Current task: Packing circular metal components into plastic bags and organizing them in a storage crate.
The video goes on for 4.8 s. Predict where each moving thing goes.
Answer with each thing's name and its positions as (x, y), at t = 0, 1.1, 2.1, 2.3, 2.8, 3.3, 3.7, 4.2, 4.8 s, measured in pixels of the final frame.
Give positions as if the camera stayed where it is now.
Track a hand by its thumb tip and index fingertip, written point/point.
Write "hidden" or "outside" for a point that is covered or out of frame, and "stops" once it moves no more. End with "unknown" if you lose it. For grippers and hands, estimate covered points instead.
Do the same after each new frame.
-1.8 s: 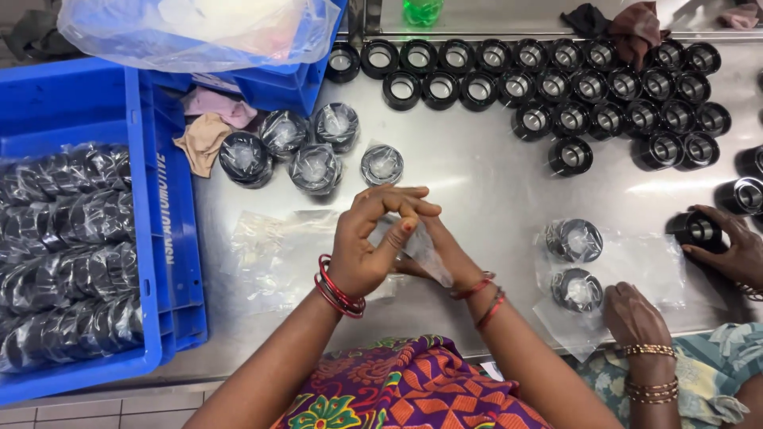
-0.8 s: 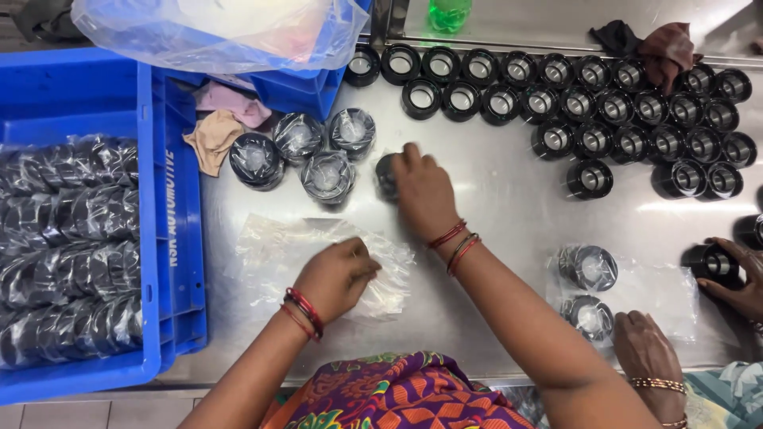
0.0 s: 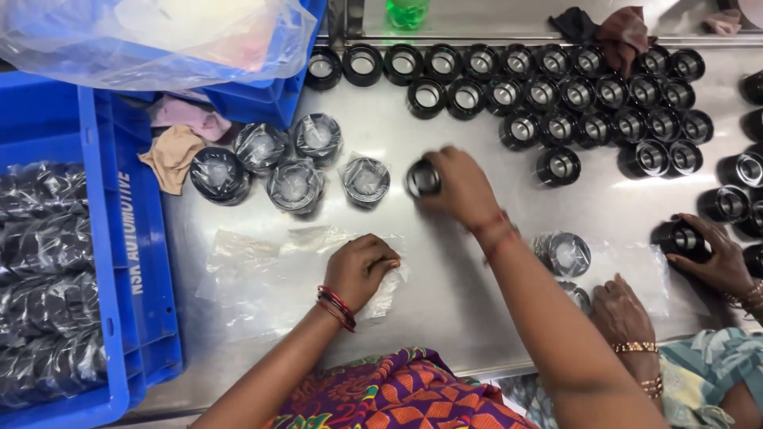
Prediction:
black metal ring: (424, 179) (395, 249) (408, 241) (396, 247) (367, 188) (351, 173) stops
black metal ring: (427, 97) (427, 97) (427, 97) (427, 97) (427, 97) (427, 97) (434, 114) (454, 233) (450, 268)
small clear plastic bag: (376, 272) (386, 243) (408, 246) (397, 252) (374, 184) (355, 172) hidden hidden hidden
left hand: (396, 261)/(395, 258) (402, 231)/(395, 233) (393, 263)/(388, 257) (388, 258)/(383, 254) (366, 285)/(371, 274) (391, 298)/(397, 295) (410, 276)/(407, 278) (411, 269)/(410, 269) (418, 284)/(417, 271)
right hand: (421, 202)/(424, 160) (400, 273)/(414, 206) (408, 239)/(403, 231) (416, 245)/(396, 232) (366, 226)/(379, 184) (364, 195)/(367, 143) (425, 144)/(436, 95) (442, 253)/(458, 212) (462, 283)/(456, 242)

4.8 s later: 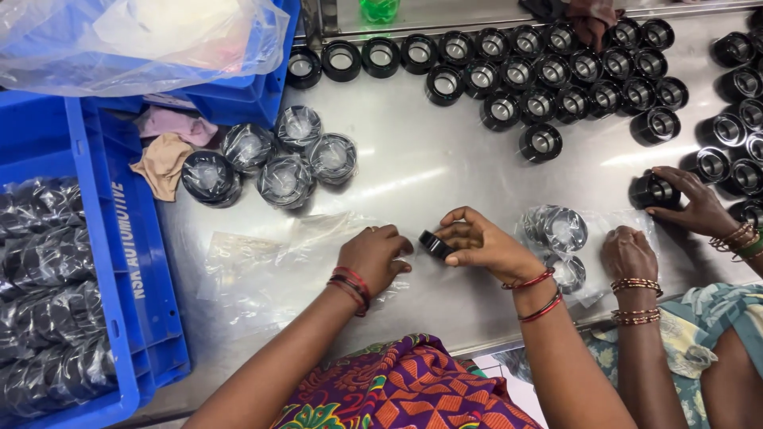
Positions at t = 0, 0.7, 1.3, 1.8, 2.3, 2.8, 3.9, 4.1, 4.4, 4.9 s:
black metal ring: (435, 245) (447, 250) (411, 253) (428, 248) (393, 242) (416, 235) (351, 258) (357, 260) (370, 266) (400, 242)
small clear plastic bag: (384, 268) (391, 266) (376, 271) (377, 274) (371, 274) (367, 274) (344, 286) (345, 276) (372, 277) (420, 253)
left hand: (409, 269)/(407, 256) (406, 253)/(403, 249) (398, 249)/(396, 242) (395, 251)/(396, 245) (377, 237)/(374, 237) (364, 256)/(363, 253) (337, 257)/(336, 250) (346, 248)/(345, 243) (382, 253)/(377, 252) (398, 261)/(392, 258)
right hand: (450, 263)/(443, 224) (463, 265)/(452, 229) (425, 256)/(428, 236) (439, 249)/(436, 231) (409, 263)/(406, 235) (433, 246)/(428, 232) (357, 265)/(359, 249) (356, 258)/(361, 226) (407, 291)/(406, 218) (392, 250)/(405, 236)

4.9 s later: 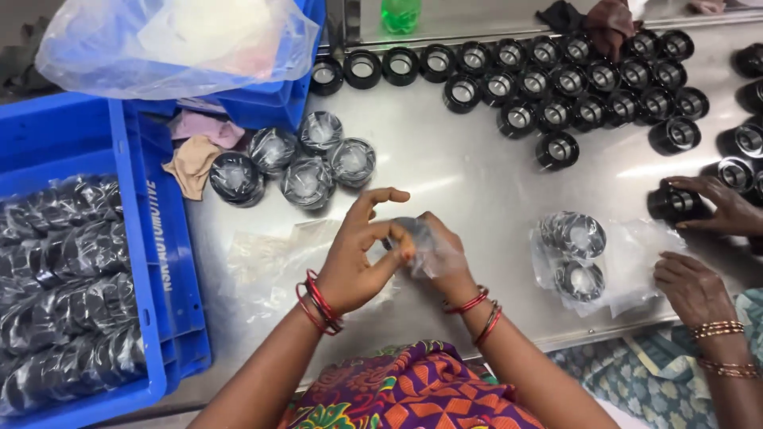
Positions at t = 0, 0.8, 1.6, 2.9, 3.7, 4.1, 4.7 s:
black metal ring: (408, 237) (457, 190) (398, 174) stops
black metal ring: (557, 150) (557, 150) (454, 211) (457, 226) (392, 244) (420, 246) (409, 228)
small clear plastic bag: (427, 248) (457, 190) (398, 174) stops
small clear plastic bag: hidden (373, 265) (389, 259) (388, 267) (377, 268) (414, 246) (412, 238)
left hand: (405, 254)/(400, 251) (372, 267)/(373, 262) (408, 269)/(404, 260) (403, 252)/(404, 246) (380, 249)/(386, 236) (397, 236)/(401, 235) (406, 264)/(397, 256)
right hand: (400, 248)/(412, 235) (440, 199)/(464, 186) (444, 231)/(463, 188) (442, 247)/(458, 188) (387, 254)/(389, 240) (414, 272)/(431, 221) (411, 239)/(412, 232)

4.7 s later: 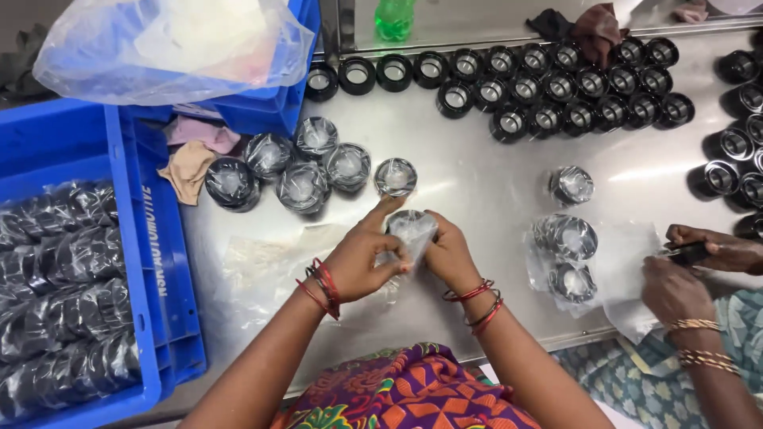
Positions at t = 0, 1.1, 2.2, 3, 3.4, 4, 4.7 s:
black metal ring: (409, 231) (395, 177) stops
black metal ring: (454, 98) (454, 98) (454, 98) (454, 98) (439, 239) (386, 249) (419, 254)
small clear plastic bag: (411, 241) (395, 177) stops
small clear plastic bag: hidden (375, 274) (377, 275) (366, 285) (366, 291) (373, 292) (420, 243)
left hand: (406, 266)/(397, 258) (389, 276)/(390, 273) (393, 246)/(393, 243) (380, 247)/(380, 245) (397, 262)/(394, 258) (375, 253)/(376, 247) (412, 222)/(409, 224)
right hand: (411, 242)/(411, 235) (446, 142)/(457, 132) (451, 231)/(454, 219) (430, 239)/(455, 217) (444, 259)/(443, 211) (394, 255)/(390, 242) (403, 270)/(401, 224)

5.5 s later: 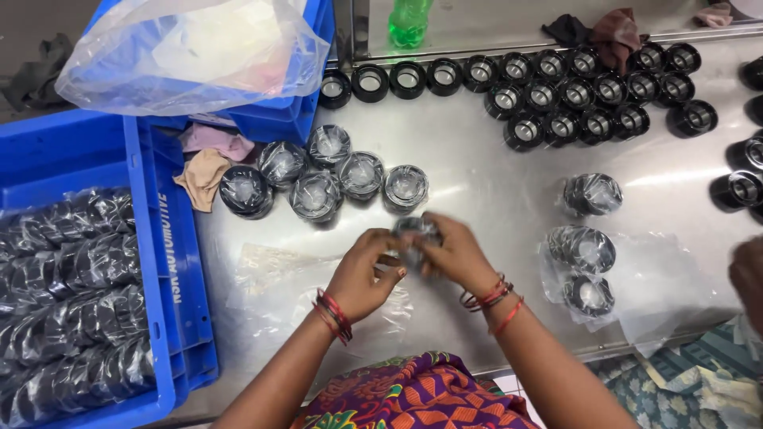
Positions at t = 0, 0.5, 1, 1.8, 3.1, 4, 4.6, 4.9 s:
black metal ring: (415, 236) (398, 179) stops
black metal ring: (523, 131) (523, 131) (523, 131) (523, 131) (516, 130) (404, 260) (388, 247) (416, 267)
small clear plastic bag: (412, 241) (395, 177) hidden hidden hidden hidden hidden hidden
small clear plastic bag: hidden (365, 282) (394, 274) (394, 277) (382, 281) (389, 274) (385, 257) (429, 271)
left hand: (402, 274)/(399, 258) (374, 308)/(380, 299) (410, 268)/(407, 256) (404, 270)/(405, 264) (393, 270)/(392, 267) (387, 260)/(385, 259) (382, 259)/(382, 259) (407, 249)/(406, 248)
right hand: (416, 234)/(417, 218) (411, 197)/(426, 171) (473, 234)/(470, 232) (420, 261)/(413, 269) (484, 143)/(536, 118) (422, 273)/(419, 246) (428, 279)/(434, 222) (406, 289)/(409, 223)

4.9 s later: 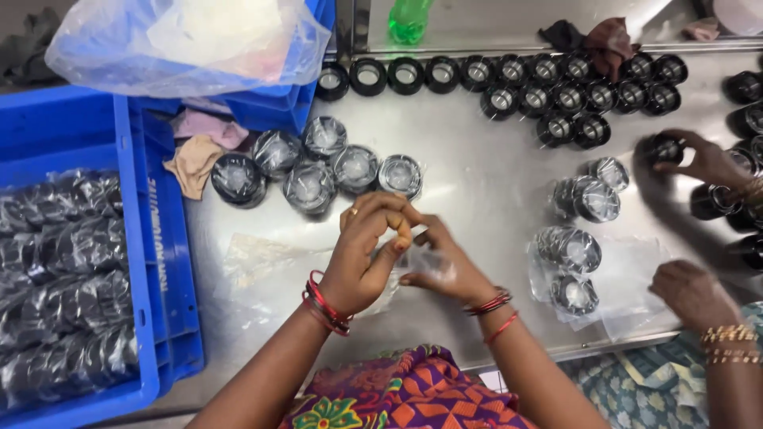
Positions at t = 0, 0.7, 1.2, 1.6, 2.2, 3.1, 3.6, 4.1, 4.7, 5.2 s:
black metal ring: (411, 256) (425, 232) (435, 197) (435, 197) (435, 197) (435, 197) (435, 197) (435, 197) (435, 197) hidden
black metal ring: (500, 101) (500, 101) (500, 101) (495, 93) (463, 240) (378, 258) (420, 258) (415, 263) (419, 245) (435, 181)
small clear plastic bag: (423, 262) (418, 241) (435, 197) (435, 197) (435, 197) (435, 197) (435, 197) (435, 197) (435, 197) hidden
small clear plastic bag: hidden hidden (372, 272) (384, 269) (378, 278) (383, 264) (430, 248) (425, 254) (413, 247) (429, 187)
left hand: (403, 240)/(401, 238) (391, 260)/(392, 251) (395, 286)/(393, 282) (397, 263)/(396, 265) (397, 269)/(396, 265) (369, 243)/(371, 246) (407, 219)/(398, 221) (424, 221)/(416, 223) (398, 258)/(392, 253) (379, 279)/(382, 276)
right hand: (399, 282)/(404, 217) (420, 237)/(422, 237) (489, 150)/(493, 119) (475, 114)/(497, 84) (448, 265)/(449, 225) (402, 273)/(417, 224) (403, 283)/(414, 219) (380, 274)/(406, 206) (430, 238)/(406, 236) (405, 211)/(439, 186)

